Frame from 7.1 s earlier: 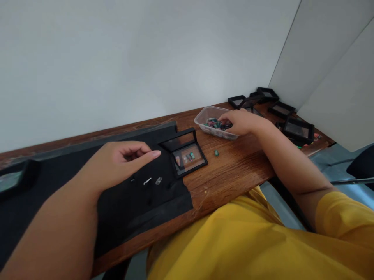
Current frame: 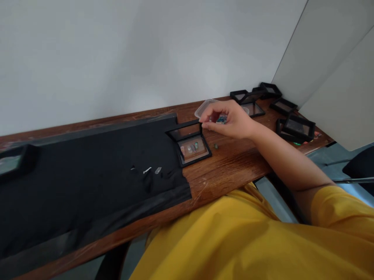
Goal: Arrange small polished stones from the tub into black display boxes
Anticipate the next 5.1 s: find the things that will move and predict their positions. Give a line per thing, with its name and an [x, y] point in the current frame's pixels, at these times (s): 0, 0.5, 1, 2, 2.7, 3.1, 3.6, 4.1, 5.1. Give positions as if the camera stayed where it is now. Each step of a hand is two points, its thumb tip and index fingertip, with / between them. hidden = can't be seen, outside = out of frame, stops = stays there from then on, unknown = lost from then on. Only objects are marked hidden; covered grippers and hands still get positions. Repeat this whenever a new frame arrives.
small grey polished stone: [201, 123] [194, 136] [193, 138] [194, 138] [196, 138] [195, 142] [196, 144] stops
right hand: [201, 125]/[202, 123] [197, 139]/[196, 136] [196, 142]/[193, 138] [196, 140]/[191, 137] [197, 138]/[191, 136] [199, 140]/[192, 138] [199, 147]/[191, 139] [199, 148]/[190, 140] [201, 145]/[191, 141]

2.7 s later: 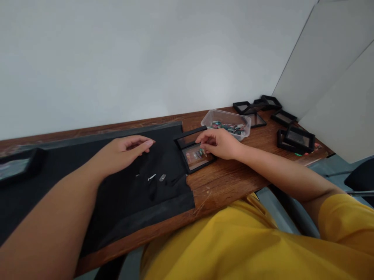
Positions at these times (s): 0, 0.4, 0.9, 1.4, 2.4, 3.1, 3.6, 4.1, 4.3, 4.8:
small grey polished stone: [200, 146] [200, 150] [200, 152] [199, 153] stops
right hand: [202, 146]/[196, 145] [203, 148]/[197, 146] [203, 155]/[196, 147] [203, 156]/[195, 148] [205, 153]/[196, 149] [213, 152]/[198, 152] [215, 152]/[200, 153] [207, 155]/[199, 151] [206, 158]/[200, 151] [204, 160]/[199, 146]

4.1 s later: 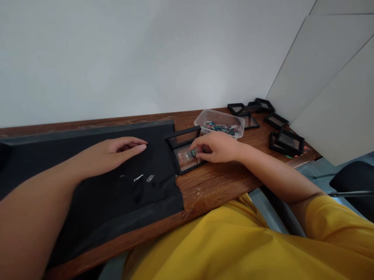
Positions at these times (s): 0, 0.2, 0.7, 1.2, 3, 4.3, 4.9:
right hand: [199, 155]/[191, 152] [198, 159]/[192, 151] [196, 161]/[191, 146] [197, 157]/[190, 145] [190, 155]/[181, 144] [193, 152]/[190, 148] [194, 149]/[192, 149]

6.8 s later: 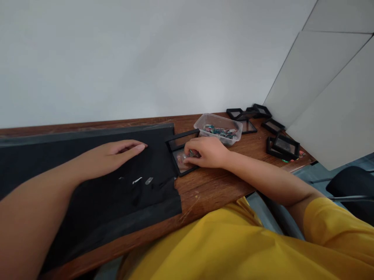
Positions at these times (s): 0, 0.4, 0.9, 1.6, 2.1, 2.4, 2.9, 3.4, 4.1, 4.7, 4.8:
right hand: [185, 160]/[188, 156] [182, 157]/[188, 153] [177, 163]/[182, 155] [184, 158]/[186, 152] [182, 159]/[186, 156] [182, 159]/[185, 158] [181, 158]/[184, 158] [209, 113]/[213, 121] [228, 140]/[222, 136] [222, 131]/[221, 131] [220, 129]/[221, 130]

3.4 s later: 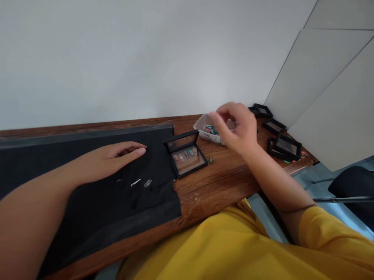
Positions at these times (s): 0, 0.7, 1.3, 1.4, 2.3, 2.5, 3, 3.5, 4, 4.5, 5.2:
small blue-grey polished stone: hidden hidden [221, 129] [219, 128] [178, 165] [178, 165] [182, 164] stops
right hand: [209, 113]/[213, 121] [228, 141]/[223, 136] [223, 131]/[222, 131] [220, 129]/[221, 130] [180, 169]/[181, 164] [181, 168]/[182, 163] [184, 168]/[183, 163] stops

